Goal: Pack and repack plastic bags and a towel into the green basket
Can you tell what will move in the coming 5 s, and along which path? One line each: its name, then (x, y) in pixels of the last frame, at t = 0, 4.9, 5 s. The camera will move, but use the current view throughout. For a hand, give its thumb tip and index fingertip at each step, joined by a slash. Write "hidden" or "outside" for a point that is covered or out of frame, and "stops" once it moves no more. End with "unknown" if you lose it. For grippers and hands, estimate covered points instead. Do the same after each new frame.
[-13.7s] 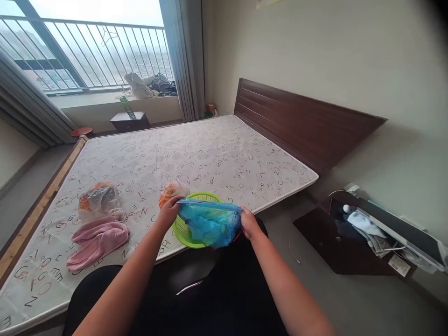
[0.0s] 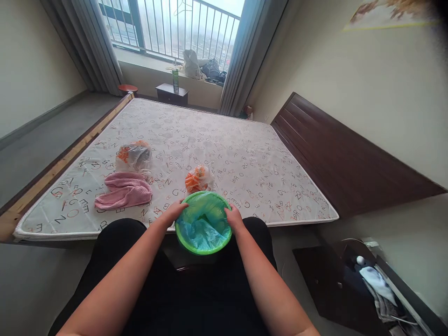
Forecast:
blue drawstring plastic bag: (204, 222) (230, 221) (226, 220)
green plastic basket: (204, 225) (224, 222) (224, 222)
left hand: (189, 206)/(192, 203) (248, 249)/(254, 249) (230, 225)/(235, 223)

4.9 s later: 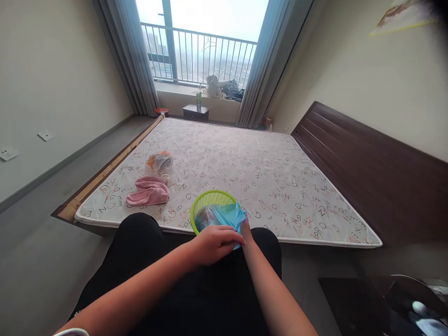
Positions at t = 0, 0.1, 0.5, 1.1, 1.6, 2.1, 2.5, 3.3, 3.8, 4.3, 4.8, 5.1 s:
blue drawstring plastic bag: (225, 217) (226, 220) (213, 209) (210, 212) (219, 212) (212, 212) (211, 213) (213, 222) (216, 218) (206, 211) (210, 217) (210, 217)
left hand: (238, 244)/(246, 247) (222, 219)/(228, 219) (176, 189)/(179, 179) (188, 190)/(187, 182) (187, 211)/(189, 206) (175, 184)/(173, 189) (184, 175)/(194, 180) (203, 189)/(210, 210) (222, 220)/(224, 220) (234, 226)/(227, 234) (221, 215)/(218, 225) (219, 214)/(217, 224)

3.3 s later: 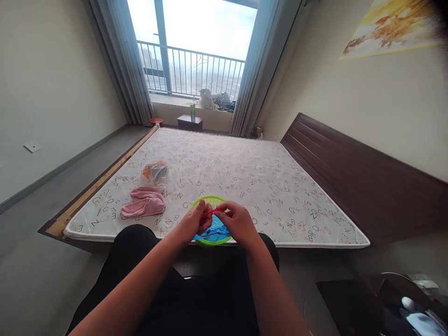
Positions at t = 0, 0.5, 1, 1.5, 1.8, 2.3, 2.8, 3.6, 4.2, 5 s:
blue drawstring plastic bag: (214, 230) (216, 225) (207, 219) (211, 225) (210, 225) (214, 226) (209, 220) (210, 229) (211, 219) (207, 225)
left hand: (204, 197)/(210, 217) (222, 227)/(224, 227) (233, 232)/(227, 241) (221, 222)/(217, 232) (219, 221)/(217, 231) (219, 217)/(220, 222) unknown
right hand: (214, 213)/(214, 214) (234, 198)/(234, 202) (228, 202)/(227, 206) (227, 204)/(222, 201) (222, 208)/(217, 215) (227, 211)/(228, 215) (211, 242)/(209, 245) (211, 214)/(206, 221) (244, 199)/(237, 209) (216, 232)/(215, 223)

